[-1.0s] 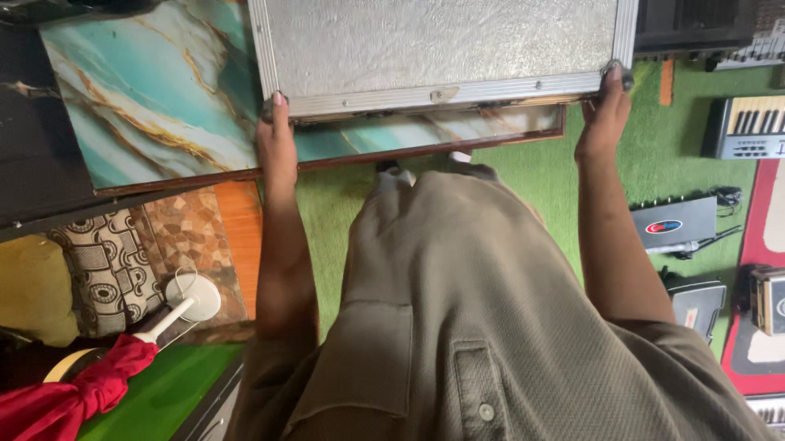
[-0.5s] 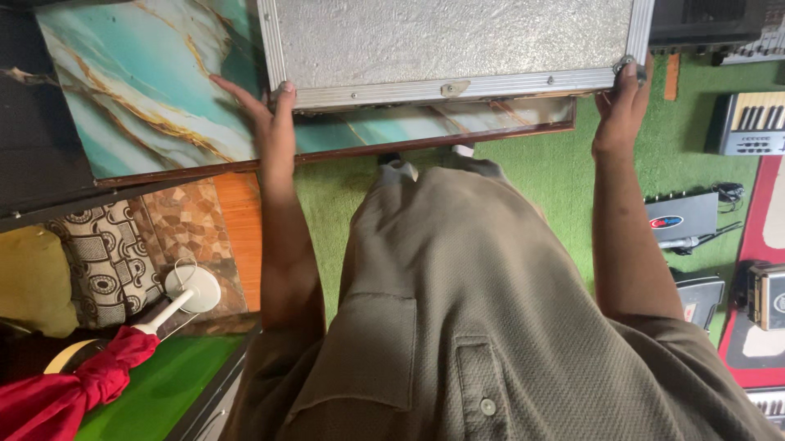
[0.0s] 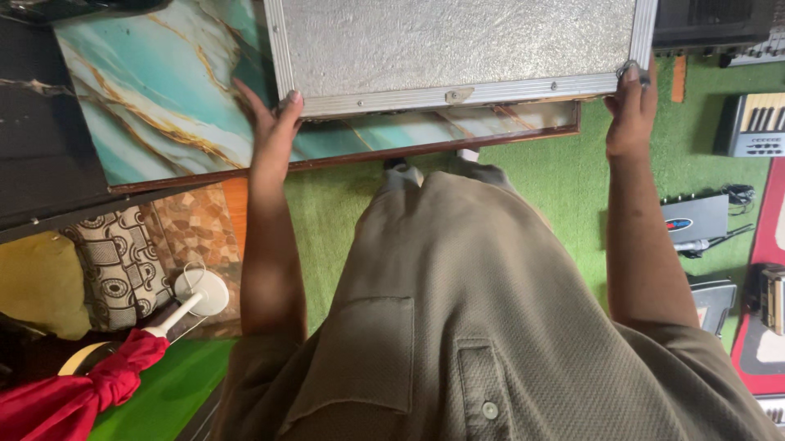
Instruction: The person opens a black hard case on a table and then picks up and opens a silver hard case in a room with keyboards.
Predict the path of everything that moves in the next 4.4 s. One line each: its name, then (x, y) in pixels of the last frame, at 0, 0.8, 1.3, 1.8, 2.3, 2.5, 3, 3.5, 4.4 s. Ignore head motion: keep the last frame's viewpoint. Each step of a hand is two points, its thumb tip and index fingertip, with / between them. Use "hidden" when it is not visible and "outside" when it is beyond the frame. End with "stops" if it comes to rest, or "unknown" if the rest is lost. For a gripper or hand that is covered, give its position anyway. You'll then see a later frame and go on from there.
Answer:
silver hard case: (459, 43) (449, 10) outside outside outside outside outside outside outside
left hand: (294, 97)/(238, 84) (297, 117)/(261, 102) (288, 124)/(273, 104) (290, 135)/(281, 119) (282, 134)/(269, 117) (279, 129)/(268, 115) (296, 141)/(290, 125) (285, 130)/(279, 116) (296, 140)/(275, 126)
right hand: (632, 73)/(641, 49) (626, 69)/(615, 64) (610, 86)/(611, 72) (612, 88)/(607, 79) (605, 79)/(603, 70) (600, 74)/(605, 54) (614, 75)/(613, 72) (608, 82)/(602, 81) (607, 91)/(612, 69)

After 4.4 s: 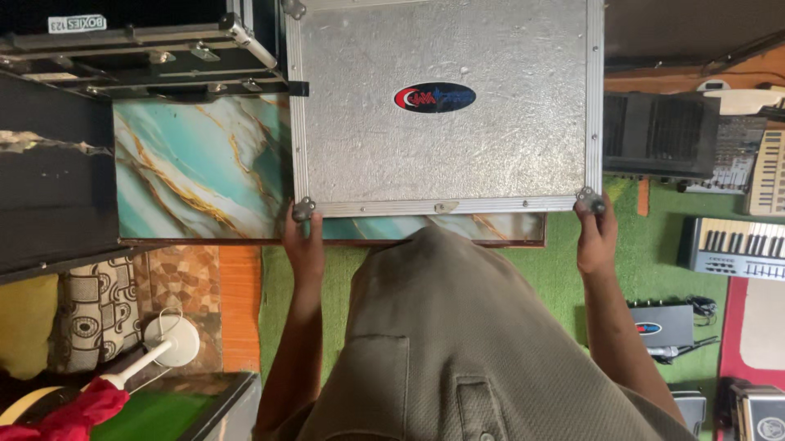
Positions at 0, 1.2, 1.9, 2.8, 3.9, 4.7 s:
silver hard case: (443, 105) (445, 123) (450, 138) (457, 136) (434, 59) (419, 13)
left hand: (316, 216)/(298, 201) (310, 215)/(300, 203) (334, 214)/(290, 183) (319, 190)/(253, 158) (292, 69)/outside outside
right hand: (580, 208)/(584, 191) (583, 207)/(593, 185) (565, 201)/(591, 179) (617, 159)/(632, 149) (594, 41)/outside outside

